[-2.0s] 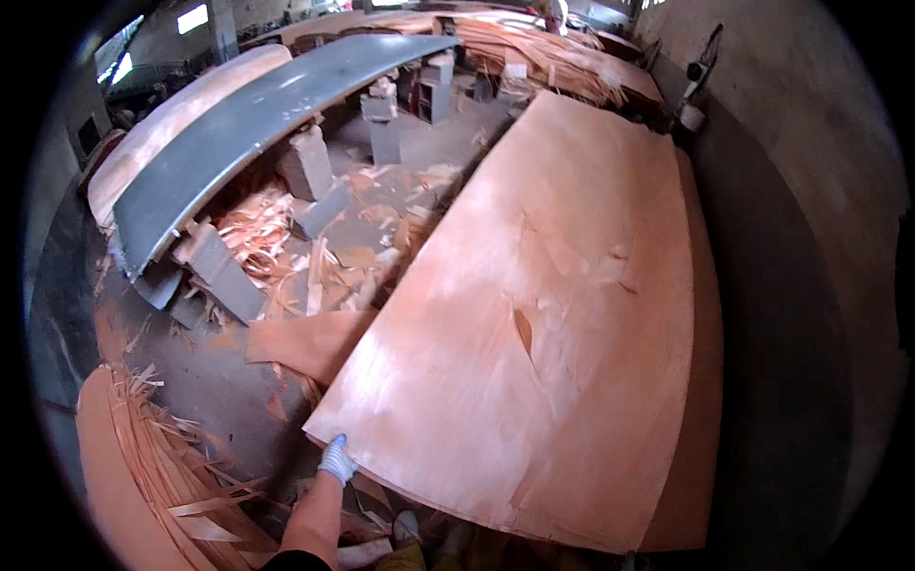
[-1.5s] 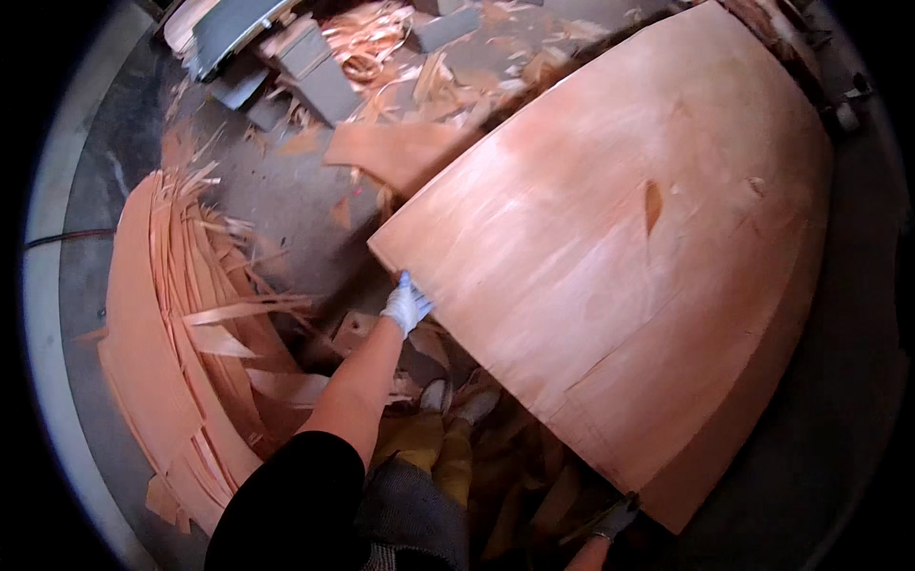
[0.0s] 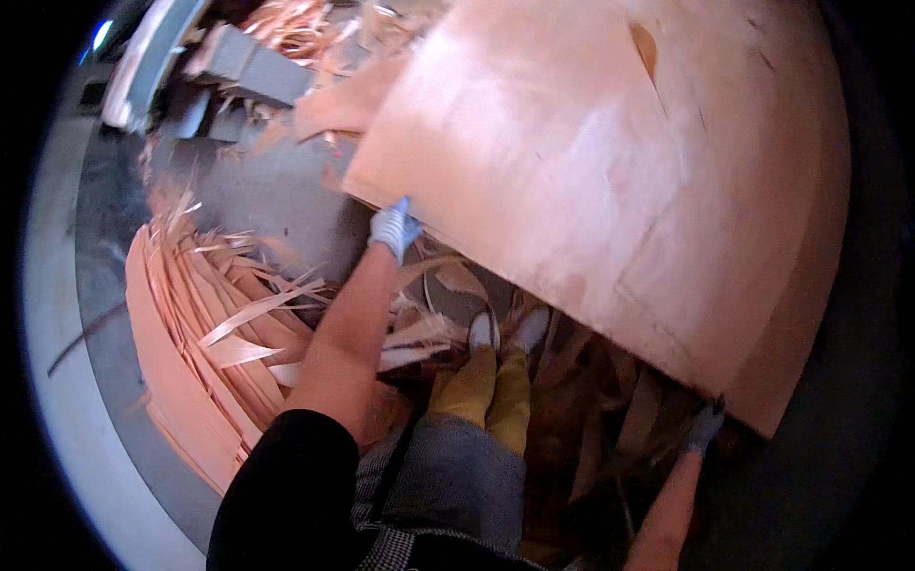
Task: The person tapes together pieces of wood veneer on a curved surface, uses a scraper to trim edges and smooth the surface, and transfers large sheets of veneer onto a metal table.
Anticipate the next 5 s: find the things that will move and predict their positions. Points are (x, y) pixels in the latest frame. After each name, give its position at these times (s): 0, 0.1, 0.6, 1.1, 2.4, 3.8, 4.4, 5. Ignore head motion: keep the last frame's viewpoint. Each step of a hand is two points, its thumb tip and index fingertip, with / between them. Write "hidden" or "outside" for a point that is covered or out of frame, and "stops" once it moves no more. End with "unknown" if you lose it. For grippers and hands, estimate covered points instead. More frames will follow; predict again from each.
large flat veneer sheet: (629, 128) (619, 142) (617, 152) (770, 99) stops
long bamboo stick: hidden hidden hidden (668, 406) (858, 221) (879, 244) (789, 199) (790, 196)
torn veneer scrap: hidden hidden hidden hidden (700, 5) (700, 5) (700, 5) (715, 17)
left hand: (407, 197)/(410, 199) (401, 196)/(404, 200) (393, 200)/(404, 198) (472, 259)/(476, 269) (541, 272)/(528, 254) (559, 358)/(553, 341) (688, 134)/(688, 121) (706, 99)/(687, 71)
right hand: (715, 399)/(720, 394) (708, 401)/(715, 396) (700, 402)/(709, 395) (604, 457)/(618, 450) (736, 441)/(733, 442) (744, 405)/(736, 408) (672, 352)/(673, 353) (673, 357)/(677, 362)

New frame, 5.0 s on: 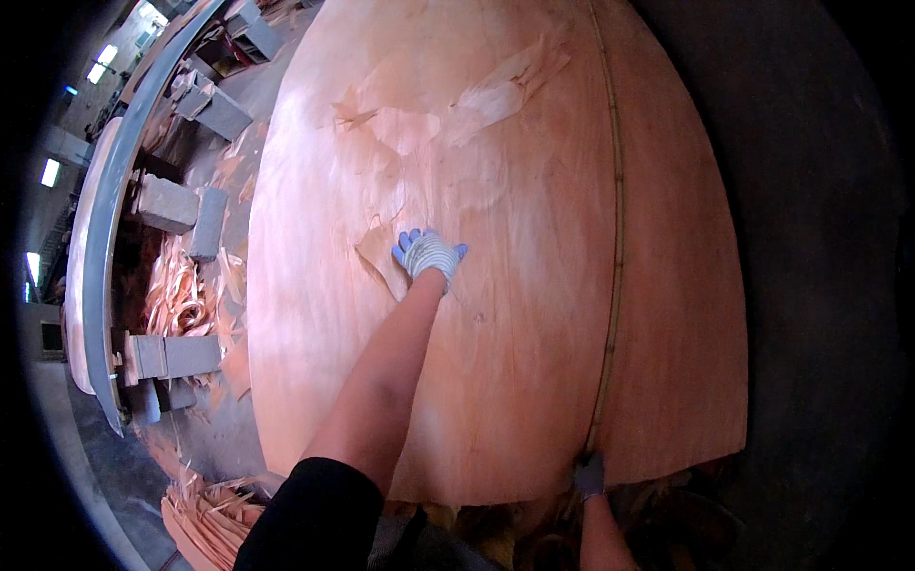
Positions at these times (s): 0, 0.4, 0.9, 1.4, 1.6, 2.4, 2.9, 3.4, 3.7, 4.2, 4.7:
long bamboo stick: (619, 228) (618, 229) (618, 237) (616, 238) (609, 233) (623, 200) (506, 130) stops
torn veneer scrap: (396, 171) (404, 169) (414, 165) (378, 186) (276, 253) hidden hidden hidden hidden hidden hidden
pale veneer scrap: (493, 97) (493, 97) (493, 97) (493, 97) (493, 97) (493, 97) (493, 97) (457, 73) (464, 87) (490, 65) (531, 75)
black-handled scraper knife: hidden hidden hidden hidden hidden hidden hidden hidden hidden (535, 140) (550, 182)
left hand: (455, 246)/(427, 230) (471, 234)/(461, 225) (478, 207)/(468, 220) (342, 203)/(344, 205) (230, 367)/(231, 371) (367, 278)/(349, 249) (387, 283)/(372, 255) (387, 289)/(373, 260) (387, 291)/(374, 263) unknown
right hand: (575, 459)/(590, 452) (573, 460)/(584, 455) (574, 461)/(581, 457) (572, 454)/(580, 455) (569, 456)/(576, 457) (591, 471)/(602, 466) (463, 147)/(476, 113) (471, 94)/(478, 93) (467, 109)/(491, 79) (518, 87)/(522, 88) (558, 126)/(555, 127)

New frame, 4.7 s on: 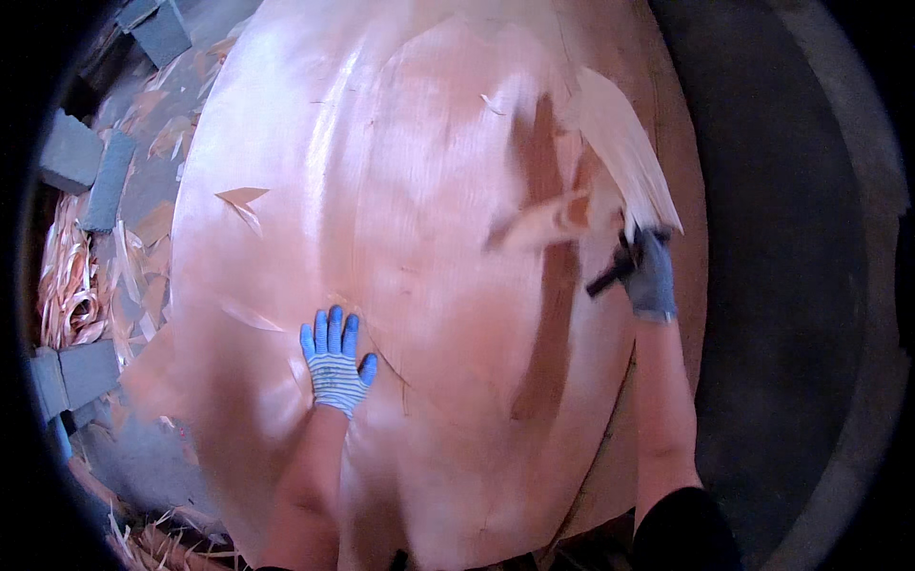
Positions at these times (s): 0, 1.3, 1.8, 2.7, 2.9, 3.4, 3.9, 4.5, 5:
long bamboo stick: (629, 364) (628, 296) (636, 321) (487, 322) (528, 320) (594, 369) (582, 326) (408, 413) (570, 389)
thin veneer strip: hidden hidden (719, 280) (719, 280) (640, 174) (726, 273) stops
left hand: (369, 359)/(349, 318) (371, 546)/(361, 528) outside (512, 502)/(488, 480) (520, 502)/(500, 480) (563, 480)/(550, 463) (556, 486)/(550, 483) (482, 525)/(478, 522) (561, 524)/(552, 516)
right hand: (639, 225)/(631, 221) (552, 489)/(560, 474) (564, 492)/(571, 485) (504, 566)/(508, 556) (521, 563)/(525, 554) (553, 552)/(557, 545) (503, 570)/(502, 563) outside outside

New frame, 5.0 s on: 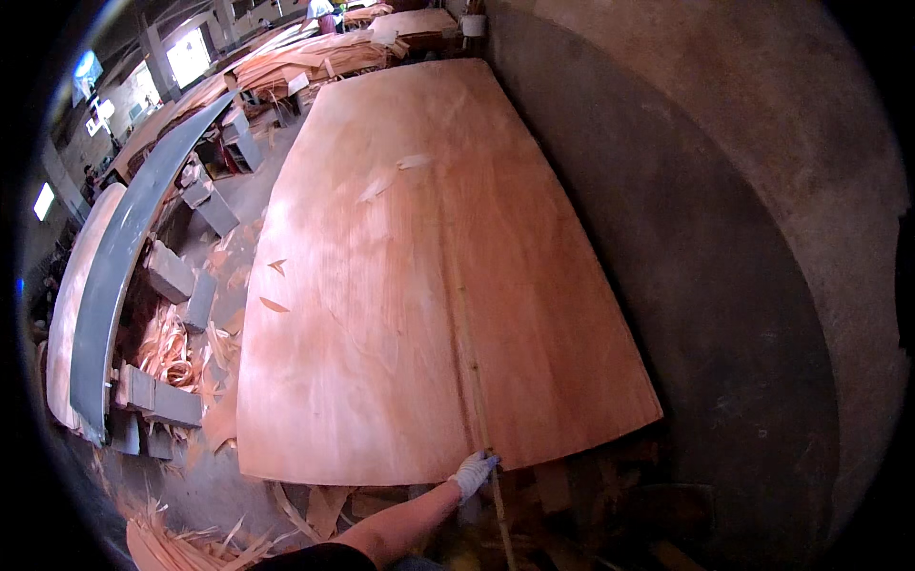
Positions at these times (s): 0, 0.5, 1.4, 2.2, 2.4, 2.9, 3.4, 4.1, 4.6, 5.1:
long bamboo stick: (465, 328) (429, 337) (236, 388) (359, 214) (375, 222) (246, 211) (134, 277) (108, 331) (69, 368) (55, 366)
thin veneer strip: (393, 174) (397, 176) (90, 279) hidden hidden hidden hidden hidden hidden hidden
black-handled scraper knife: hidden hidden hidden (357, 417) (301, 408) (203, 382) (105, 385) (92, 410) (61, 412) hidden
left hand: (497, 457)/(496, 457) (472, 498)/(474, 500) (314, 476)/(326, 471) (285, 569)/(290, 565) (278, 567)/(284, 565) (205, 525)/(212, 524) (146, 516)/(150, 513) (86, 471)/(91, 472) unknown
right hand: outside/(516, 566) outside/(492, 570) (446, 554)/(444, 537) (337, 384)/(345, 391) (329, 374)/(337, 379) (187, 341)/(191, 347) (95, 358)/(97, 364) (84, 392)/(87, 394) unknown

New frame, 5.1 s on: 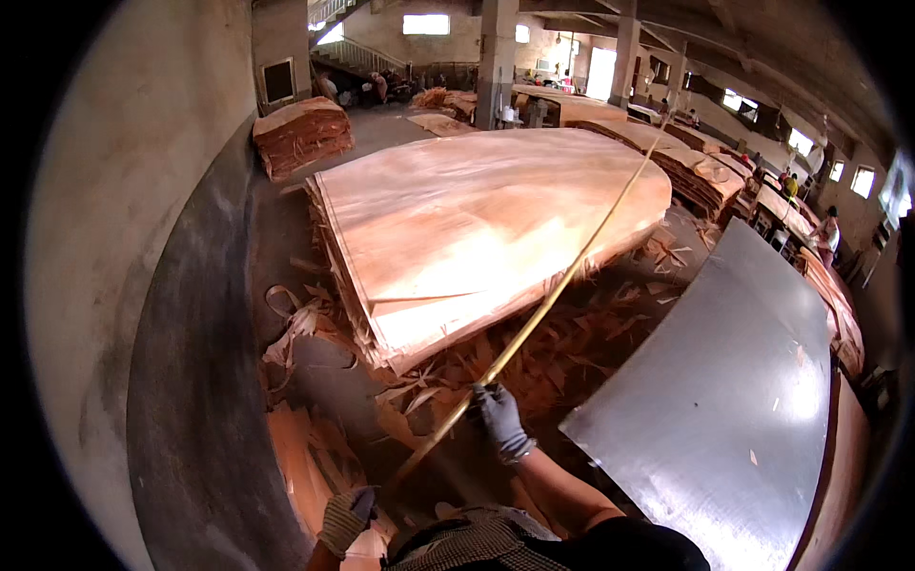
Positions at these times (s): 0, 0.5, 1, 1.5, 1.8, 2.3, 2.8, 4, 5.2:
long bamboo stick: (550, 300) (434, 248) (437, 211) (445, 186) (445, 186) (405, 217) (355, 259) hidden outside
black-handled scraper knife: hidden hidden hidden hidden (353, 217) (335, 210) (317, 203) hidden hidden
large creased, torn veneer sheet: (493, 207) (493, 207) (448, 193) (406, 167) (383, 149) (387, 153) (374, 148) (407, 184) (700, 348)
left hand: (366, 498)/(371, 495) (273, 355)/(278, 358) (299, 260)/(304, 264) (351, 217)/(360, 209) (382, 184)/(386, 190) (345, 174)/(348, 179) (326, 206)/(328, 216) (331, 198)/(333, 203) (607, 314)/(608, 316)
right hand: (475, 385)/(475, 394) (404, 320)/(411, 310) (412, 322)/(422, 332) (409, 236)/(408, 238) (375, 194)/(378, 199) (326, 245)/(330, 243) (347, 182)/(342, 189) (372, 396)/(378, 400) outside

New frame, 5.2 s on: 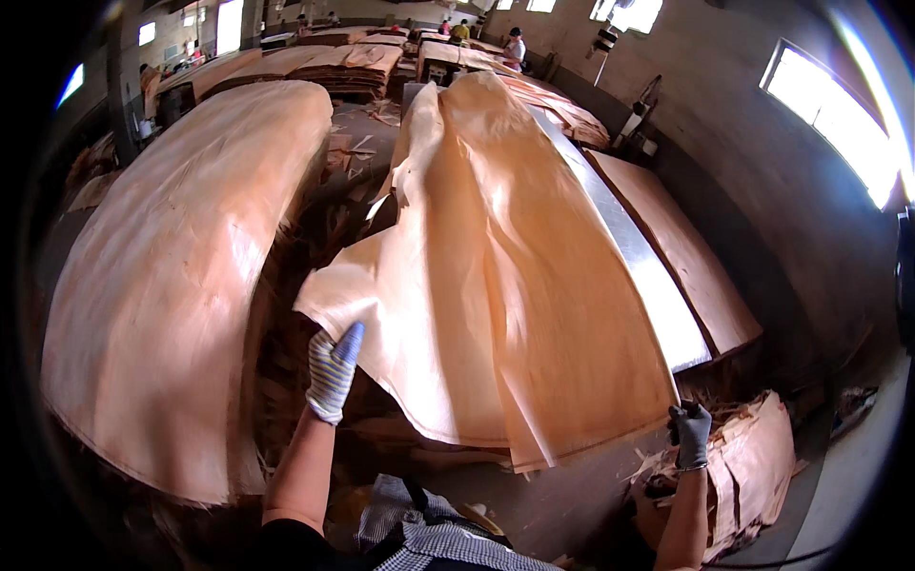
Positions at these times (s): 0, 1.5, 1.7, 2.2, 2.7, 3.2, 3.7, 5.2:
long bamboo stick: (673, 393) (672, 357) (655, 341) (657, 416) (659, 375) (652, 355) (657, 274) (559, 253)
large creased, torn veneer sheet: (486, 271) (528, 280) (517, 271) (534, 258) (551, 248) (559, 251) (570, 253) (646, 283)
left hand: (358, 327)/(360, 325) (408, 425)/(402, 426) (410, 406)/(408, 411) (509, 410)/(500, 409) (556, 389)/(543, 375) (555, 390)/(538, 375) (563, 393)/(550, 370) (612, 363)/(607, 347)
right hand: (674, 409)/(676, 405) (684, 372)/(685, 376) (672, 356)/(672, 358) (672, 465)/(674, 465) (671, 379)/(671, 376) (671, 358)/(670, 354) (718, 402)/(719, 403) (706, 481)/(704, 483)

